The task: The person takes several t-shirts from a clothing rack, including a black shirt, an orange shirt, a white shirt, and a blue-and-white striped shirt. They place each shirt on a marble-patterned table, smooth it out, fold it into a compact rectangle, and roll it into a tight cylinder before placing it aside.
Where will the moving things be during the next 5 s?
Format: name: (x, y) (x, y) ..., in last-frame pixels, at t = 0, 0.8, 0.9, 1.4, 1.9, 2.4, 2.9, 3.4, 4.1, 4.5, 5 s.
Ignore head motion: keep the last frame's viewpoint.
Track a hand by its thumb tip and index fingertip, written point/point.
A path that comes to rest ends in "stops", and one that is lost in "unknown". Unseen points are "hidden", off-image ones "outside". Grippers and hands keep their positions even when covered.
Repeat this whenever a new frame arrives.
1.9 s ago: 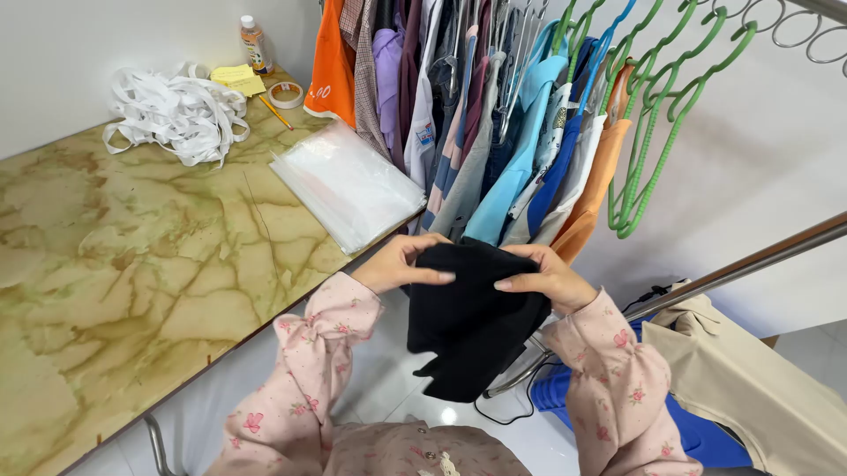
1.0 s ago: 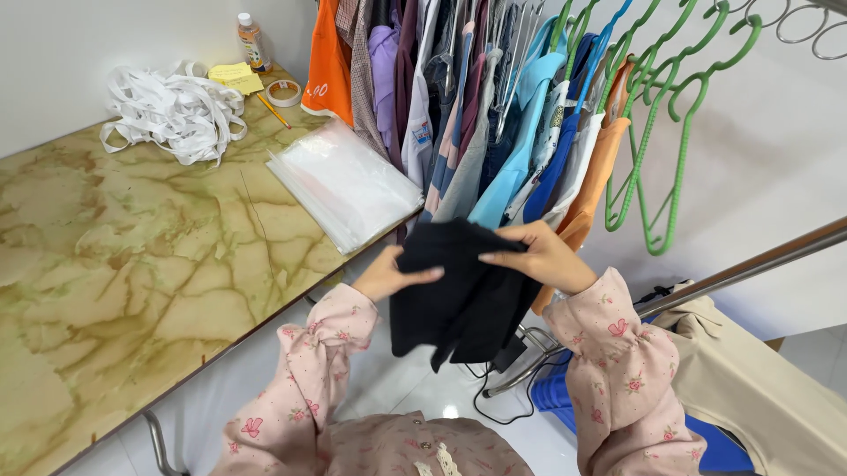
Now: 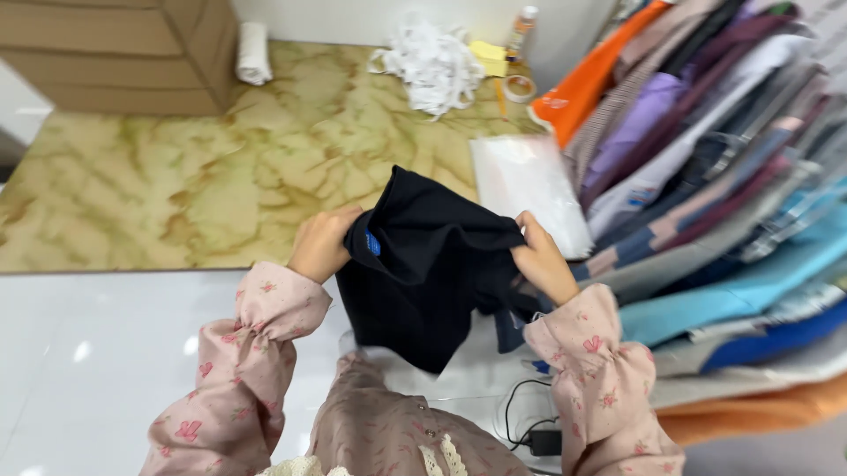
black t-shirt: (430, 264) (335, 198) (338, 197) (346, 200) (346, 202) (328, 184) (335, 191) (328, 206) (324, 207) (331, 216) (325, 218)
left hand: (354, 243)/(370, 222) (299, 141)/(300, 134) (302, 134)/(304, 126) (320, 141)/(318, 148) (347, 178)/(341, 174) (335, 165)/(321, 148) (332, 180)/(323, 167) (286, 134)/(276, 146) (266, 172)/(284, 165) (314, 183)/(314, 158) (306, 175)/(303, 175)
right hand: (509, 238)/(511, 237) (377, 140)/(377, 153) (375, 132)/(376, 145) (371, 124)/(379, 128) (368, 186)/(381, 177) (340, 159)/(348, 147) (353, 145)/(360, 131) (360, 152)/(374, 148) (371, 159)/(360, 155) (348, 168)/(346, 154) (362, 193)/(354, 179)

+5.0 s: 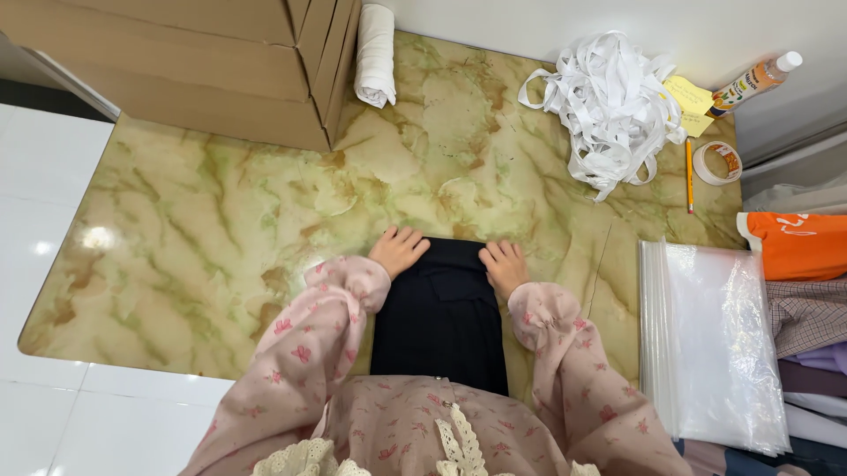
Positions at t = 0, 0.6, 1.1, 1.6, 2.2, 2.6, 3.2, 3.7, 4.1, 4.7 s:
black t-shirt: (439, 311) (444, 302) (455, 294) (460, 285) (459, 289) (459, 292) (458, 303) (463, 316) (459, 314) (474, 290)
left hand: (423, 246)/(420, 246) (414, 254)/(420, 223) (400, 225)/(416, 213) (447, 206)/(444, 178) (451, 229)/(449, 227) (439, 240)/(437, 235) (426, 264)/(430, 234) (436, 300)/(422, 275) (427, 289)/(424, 256) (429, 240)/(442, 230)
right hand: (486, 272)/(483, 259) (489, 265)/(488, 238) (501, 255)/(506, 234) (500, 240)/(509, 224) (493, 260)/(503, 249) (498, 265)/(494, 231) (507, 275)/(503, 258) (498, 294)/(504, 255) (490, 299)/(487, 265) (500, 265)/(512, 233)

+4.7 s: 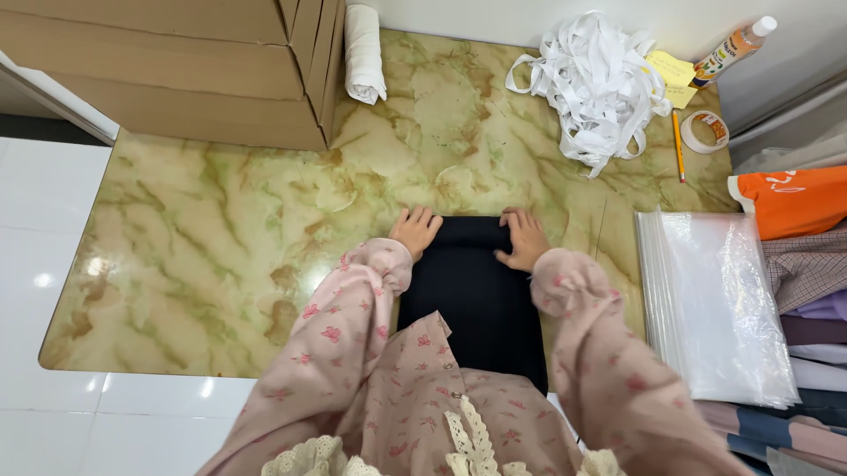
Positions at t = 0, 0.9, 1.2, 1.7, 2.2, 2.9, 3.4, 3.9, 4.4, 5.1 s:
black t-shirt: (470, 284) (461, 276) (463, 256) (464, 258) (465, 262) (463, 268) (467, 260) (449, 233) (435, 196) (395, 80)
left hand: (422, 238)/(433, 227) (419, 230)/(426, 200) (430, 201)/(426, 207) (436, 213)/(428, 190) (432, 244)/(433, 211) (433, 257)/(430, 222) (441, 231)/(444, 227) (455, 236)/(447, 248) (440, 199)/(423, 202) (405, 153)/(397, 127)
right hand: (494, 258)/(503, 225) (485, 237)/(487, 209) (485, 235)/(488, 205) (478, 234)/(480, 203) (481, 252)/(483, 211) (485, 272)/(479, 234) (483, 279)/(488, 238) (451, 275)/(464, 225) (432, 228)/(466, 213) (397, 118)/(412, 106)

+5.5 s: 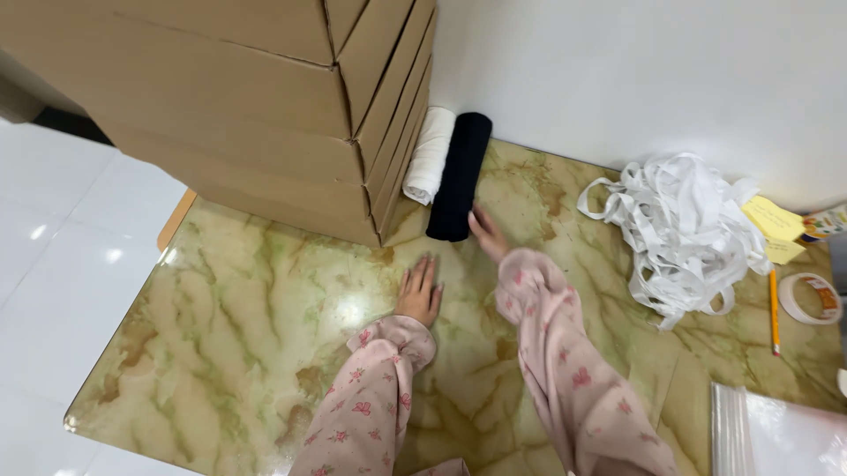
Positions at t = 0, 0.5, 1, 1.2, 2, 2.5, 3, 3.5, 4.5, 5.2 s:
left hand: (443, 286)/(435, 256) (441, 322)/(440, 298) (483, 349)/(484, 342) (611, 434)/(613, 427) outside unknown
right hand: (467, 207)/(473, 202) (534, 355)/(536, 339) outside outside unknown

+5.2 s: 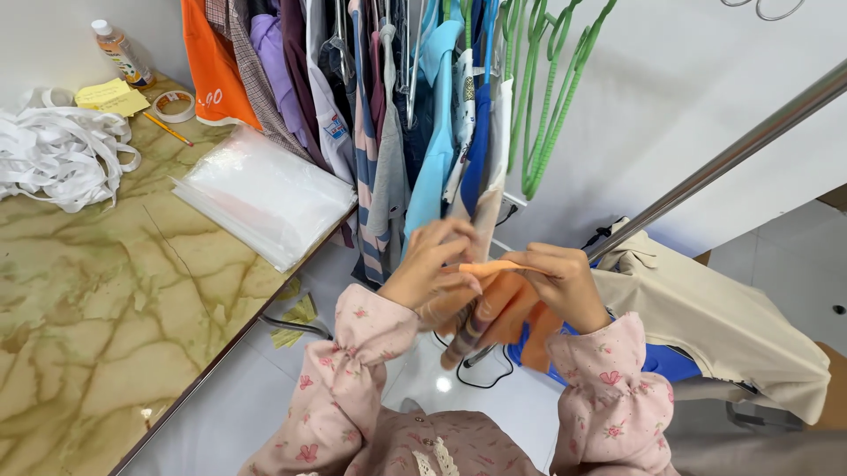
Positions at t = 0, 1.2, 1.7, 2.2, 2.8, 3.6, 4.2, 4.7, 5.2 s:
light orange printed t-shirt: (496, 304) (480, 290) (468, 299) (462, 297) (433, 297) (466, 307) (477, 275) (460, 259) (465, 270)
left hand: (487, 291)/(466, 270) (441, 283)/(422, 278) (390, 246)/(365, 244) (366, 225)/(341, 232) (438, 242)/(440, 226) (449, 280)/(411, 226) (492, 237)/(483, 237) (462, 211)/(469, 198) (415, 219)/(427, 215)
right hand: (510, 261)/(501, 258) (546, 235)/(544, 234) (574, 273)/(587, 272) (587, 233)/(582, 240) (445, 269)/(447, 251) (497, 271)/(482, 252) (518, 278)/(520, 248) (518, 252)/(544, 236) (510, 247)/(519, 247)

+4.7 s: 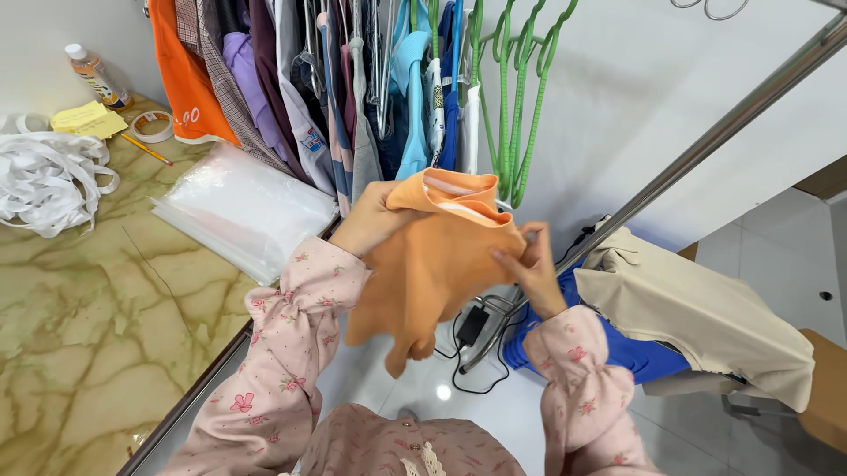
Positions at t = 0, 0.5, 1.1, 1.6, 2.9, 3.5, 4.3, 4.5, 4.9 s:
light orange printed t-shirt: (434, 262) (440, 272) (472, 314) (453, 337) (431, 278) (422, 277) (327, 329) (313, 352) (260, 366)
left hand: (431, 214)/(437, 201) (387, 225)/(398, 221) (460, 303)/(471, 270) (474, 328)/(449, 319) (390, 238)/(370, 205) (365, 219)/(366, 206) (340, 287)/(334, 256) (260, 339)/(238, 326) (159, 391)/(165, 380)
right hand: (493, 253)/(518, 235) (483, 248)/(492, 248) (476, 285)/(479, 284) (478, 305)/(475, 307) (487, 258)/(505, 261) (518, 253)/(519, 255) (360, 288)/(371, 285) (349, 280)/(341, 282) (284, 292)/(269, 296)

